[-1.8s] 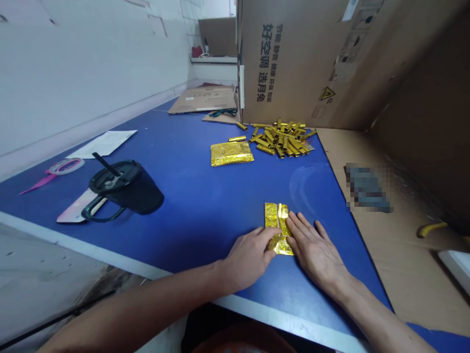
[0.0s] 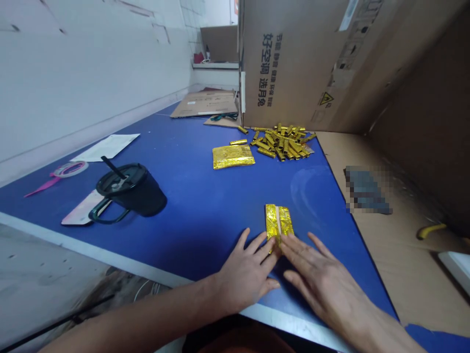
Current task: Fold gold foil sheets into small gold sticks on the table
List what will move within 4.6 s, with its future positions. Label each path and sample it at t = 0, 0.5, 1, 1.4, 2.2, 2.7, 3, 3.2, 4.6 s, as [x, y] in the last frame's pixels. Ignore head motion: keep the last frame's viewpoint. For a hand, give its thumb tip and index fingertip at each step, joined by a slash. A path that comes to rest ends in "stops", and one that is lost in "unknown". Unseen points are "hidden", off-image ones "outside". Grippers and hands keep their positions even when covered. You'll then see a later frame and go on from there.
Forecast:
gold foil sheet: [279, 227] [279, 229] [273, 238] [276, 240] [281, 254] [281, 254] [279, 252] [280, 251] [283, 254]
left hand: [282, 286]/[283, 252] [279, 293]/[281, 255] [294, 317]/[299, 269] [285, 274]/[289, 253] [276, 271]/[276, 248] [280, 273]/[279, 247] [270, 246]/[274, 232] [269, 247]/[277, 239] [278, 252]/[286, 233]
right hand: [290, 272]/[277, 246] [296, 280]/[287, 250] [298, 261]/[292, 243] [298, 256]/[291, 240] [306, 245]/[288, 236] [300, 248]/[289, 237] [293, 253]/[282, 239] [295, 256]/[283, 236] [294, 265]/[283, 235]

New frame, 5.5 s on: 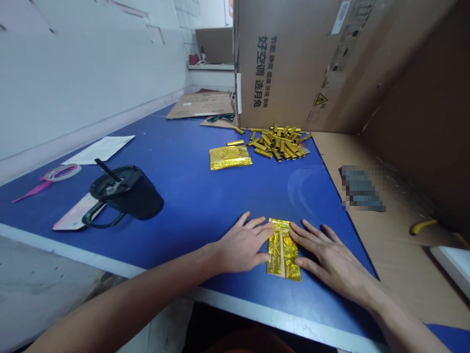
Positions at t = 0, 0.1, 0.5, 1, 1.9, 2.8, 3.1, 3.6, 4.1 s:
gold foil sheet: [283, 250] [283, 250] [283, 250] [283, 250] [283, 239] stops
left hand: [270, 257]/[277, 231] [274, 273]/[279, 229] [275, 291]/[284, 239] [276, 292]/[284, 241] [279, 270]/[284, 243] [277, 249]/[288, 229] [280, 263]/[290, 244] [281, 266]/[289, 245] [279, 270]/[291, 243]
right hand: [299, 261]/[288, 232] [299, 269]/[290, 232] [302, 280]/[292, 232] [307, 277]/[291, 273] [304, 249]/[300, 257] [296, 242]/[298, 243] [298, 240]/[300, 238] [300, 239]/[297, 237] [287, 254]/[282, 229]

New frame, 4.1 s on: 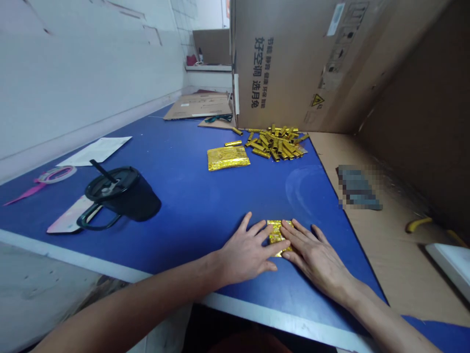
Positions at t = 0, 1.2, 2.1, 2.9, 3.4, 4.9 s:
left hand: [278, 270]/[289, 243] [268, 293]/[284, 245] [268, 236]/[268, 236] [271, 227]/[264, 232] [270, 226]/[266, 228] [278, 265]/[282, 244]
right hand: [286, 254]/[280, 229] [289, 250]/[280, 230] [281, 252]/[282, 228] [276, 263]/[277, 232] [276, 264]/[276, 235] [299, 244]/[302, 231]

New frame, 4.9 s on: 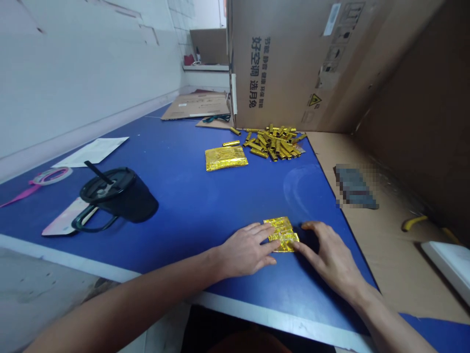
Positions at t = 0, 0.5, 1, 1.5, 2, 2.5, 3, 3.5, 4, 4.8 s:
gold foil sheet: [281, 234] [280, 235] [280, 234] [280, 235] [280, 234] [279, 234] [280, 234] [282, 246] stops
left hand: [276, 265]/[280, 244] [276, 267]/[280, 244] [278, 265]/[280, 245] [279, 276]/[279, 245] [277, 270]/[279, 245] [277, 278]/[289, 251] [271, 285]/[284, 252] [293, 315]/[292, 264] [285, 311]/[291, 264] [287, 311]/[291, 264]
right hand: [297, 243]/[299, 231] [298, 237]/[299, 242] [297, 237]/[297, 232] [301, 237]/[286, 221] [303, 240]/[286, 228] [303, 241]/[285, 228] [305, 240]/[285, 228] [296, 235]/[285, 224] [295, 237]/[288, 228] [296, 237]/[298, 238]

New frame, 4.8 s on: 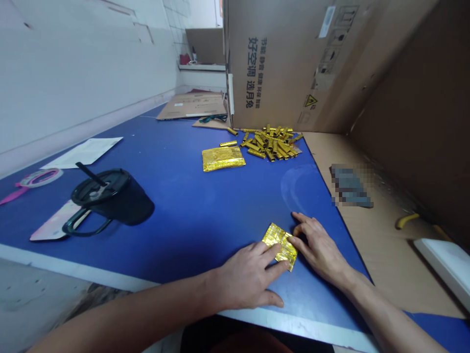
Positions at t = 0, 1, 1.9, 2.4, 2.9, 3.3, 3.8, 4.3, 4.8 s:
left hand: [287, 311]/[290, 264] [286, 311]/[290, 263] [285, 311]/[290, 263] [283, 314]/[292, 271] [300, 324]/[300, 267] [292, 340]/[296, 275] outside/[302, 276] [297, 346]/[302, 278] [305, 344]/[302, 275]
right hand: [294, 237]/[296, 238] [292, 240]/[295, 219] [286, 240]/[292, 209] [281, 233]/[286, 212] unknown

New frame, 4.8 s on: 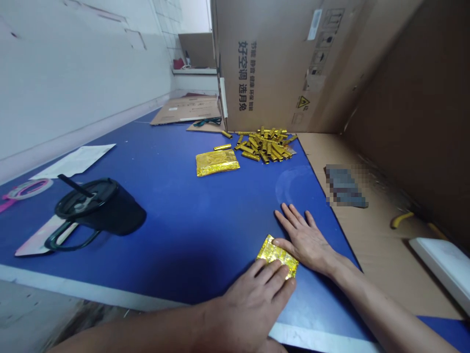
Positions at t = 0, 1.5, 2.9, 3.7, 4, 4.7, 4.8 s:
gold foil sheet: [277, 260] [277, 263] [282, 269] stops

